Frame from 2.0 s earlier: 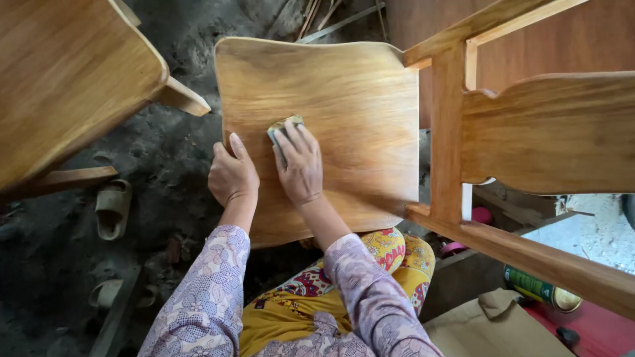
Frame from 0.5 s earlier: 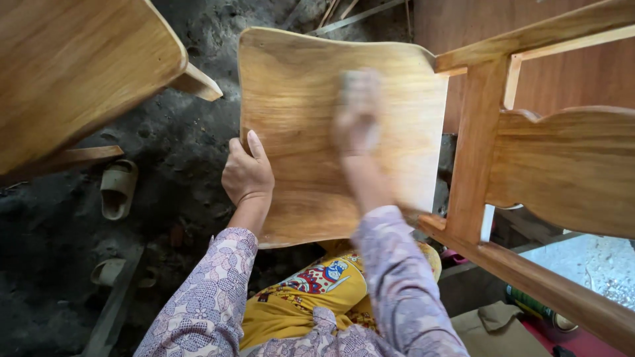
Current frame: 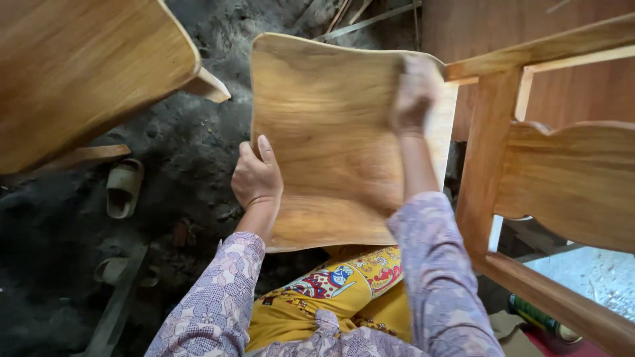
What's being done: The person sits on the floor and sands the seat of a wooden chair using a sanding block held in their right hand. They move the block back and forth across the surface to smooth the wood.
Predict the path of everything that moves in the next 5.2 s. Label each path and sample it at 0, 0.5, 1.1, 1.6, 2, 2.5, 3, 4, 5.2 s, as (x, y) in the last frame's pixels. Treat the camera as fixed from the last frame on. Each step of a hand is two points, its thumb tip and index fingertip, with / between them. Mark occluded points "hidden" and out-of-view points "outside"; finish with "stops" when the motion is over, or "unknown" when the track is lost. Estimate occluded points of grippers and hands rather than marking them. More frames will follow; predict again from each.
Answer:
grey-blue sanding block: (415, 67) (271, 55) (440, 113) (311, 133) (443, 148) (378, 173) (314, 189) (298, 193) (432, 164)
right hand: (406, 78)/(406, 55) (275, 75)/(266, 46) (425, 119)/(427, 100) (304, 153)/(308, 129) (426, 154)/(433, 141) (358, 190)/(361, 171) (317, 206)/(313, 185) (279, 219)/(279, 199) (420, 171)/(426, 156)

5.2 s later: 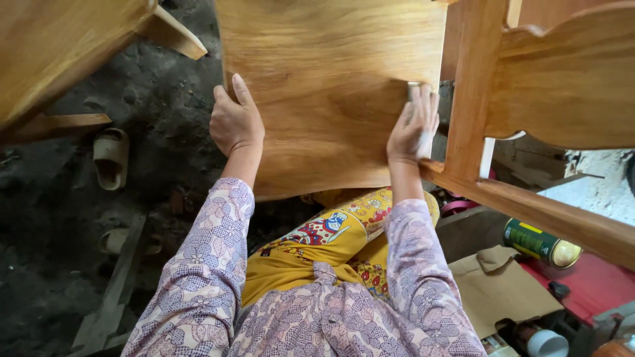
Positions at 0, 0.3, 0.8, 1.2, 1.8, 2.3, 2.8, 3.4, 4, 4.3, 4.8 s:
grey-blue sanding block: (419, 94) (326, 82) (425, 73) (286, 78) (293, 60) (429, 39) (293, 30) (412, 22) outside (408, 43) (313, 114)
right hand: (407, 103)/(412, 86) (335, 95)/(332, 85) (415, 82)/(418, 67) (293, 98)/(281, 76) (301, 72)/(291, 48) (415, 52)/(419, 38) (275, 39)/(279, 11) (398, 29)/(410, 13) outside (395, 54)/(402, 27) (332, 131)/(315, 99)

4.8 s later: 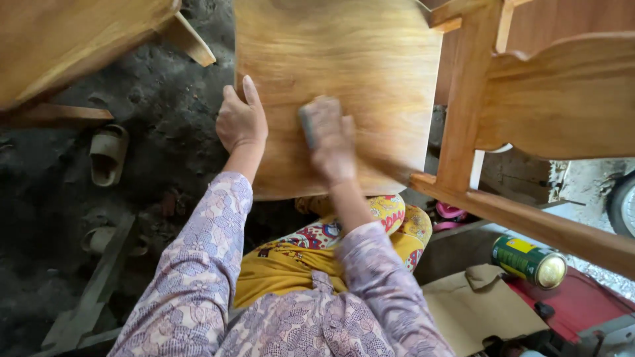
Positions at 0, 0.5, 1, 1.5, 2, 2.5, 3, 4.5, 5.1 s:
grey-blue sanding block: (316, 119) (351, 146) (397, 153) (342, 181) (337, 189) (320, 201) (387, 182) (346, 191) (389, 186)
left hand: (247, 79)/(240, 97) (252, 83)/(243, 98) (273, 132)/(251, 113) (329, 188)/(321, 162) (332, 188)/(329, 181) (318, 219)/(331, 207) (379, 201)/(389, 191) (345, 210)/(353, 199) (393, 199)/(398, 191)
right hand: (333, 137)/(320, 106) (361, 155)/(359, 136) (382, 159)/(395, 140) (342, 183)/(341, 173) (345, 193)/(351, 178) (374, 204)/(375, 192) (534, 253)/(586, 256) (519, 202)/(548, 214) (528, 203)/(554, 214)

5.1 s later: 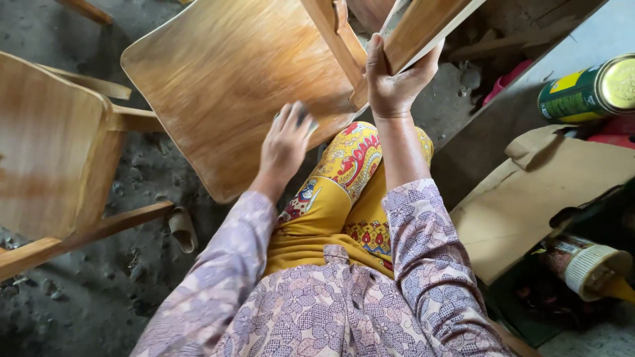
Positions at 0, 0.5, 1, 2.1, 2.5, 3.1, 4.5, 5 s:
grey-blue sanding block: (298, 120) (265, 160) (311, 110) (313, 109) (212, 172) (315, 101) (240, 163) (296, 113)
left hand: (313, 130)/(310, 119) (276, 175)/(276, 160) (325, 130)/(327, 117) (324, 126)/(330, 119) (223, 182)/(219, 169) (325, 118)/(327, 103) (255, 178)/(255, 164) (307, 132)/(309, 118)
right hand: (378, 36)/(421, 21) (380, 39)/(413, 33) (380, 38)/(421, 27) (377, 39)/(428, 20) (381, 39)/(415, 38) (374, 38)/(408, 27) (375, 35)/(413, 24) (378, 33)/(413, 26)

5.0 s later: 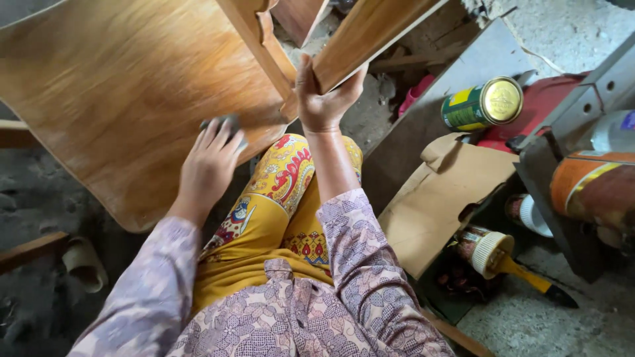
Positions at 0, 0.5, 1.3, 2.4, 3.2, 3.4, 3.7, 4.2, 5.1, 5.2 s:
grey-blue sanding block: (224, 131) (177, 169) (167, 197) (212, 125) (125, 177) (208, 113) (251, 79) (129, 204) (145, 182) (130, 203)
left hand: (238, 151)/(240, 135) (199, 182)/(199, 169) (187, 209)/(186, 193) (233, 140)/(232, 128) (157, 184)/(146, 169) (228, 135)/(226, 114) (268, 109)/(264, 87) (156, 209)/(146, 195) (170, 193)/(167, 176) (152, 210)/(146, 194)
right hand: (307, 56)/(339, 51) (310, 59)/(338, 55) (311, 58)/(323, 64) (317, 57)/(335, 53) (314, 56)/(328, 51) (323, 58)/(345, 49) (319, 56)/(337, 47) (313, 57)/(331, 58) (308, 56)/(321, 58) (303, 59)/(314, 66)

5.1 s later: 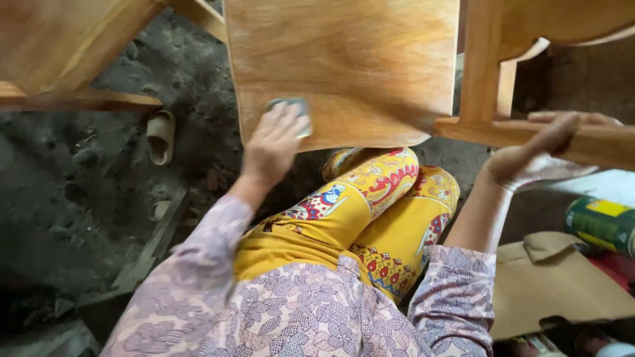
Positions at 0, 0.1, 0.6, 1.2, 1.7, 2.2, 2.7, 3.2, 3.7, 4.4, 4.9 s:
grey-blue sanding block: (290, 115) (266, 125) (434, 65) (271, 111) (371, 125) (311, 148) (339, 139) (390, 123) (308, 139) (279, 90) (395, 70)
left hand: (302, 136)/(310, 121) (279, 141)/(283, 126) (441, 98)/(445, 76) (284, 131)/(289, 112) (380, 148)/(386, 133) (319, 171)/(329, 157) (345, 164)/(355, 147) (388, 150)/(398, 139) (318, 161)/(327, 145) (293, 112)/(299, 98) (386, 100)/(408, 82)
right hand: (579, 113)/(589, 121) (583, 116)/(580, 127) (583, 112)/(595, 121) (584, 124)/(588, 138) (582, 129)/(591, 145) (571, 123)/(592, 143) (591, 126)/(593, 142) (583, 123)/(594, 134) (581, 127)/(597, 132) (584, 122)/(613, 120) (581, 119)/(609, 120)

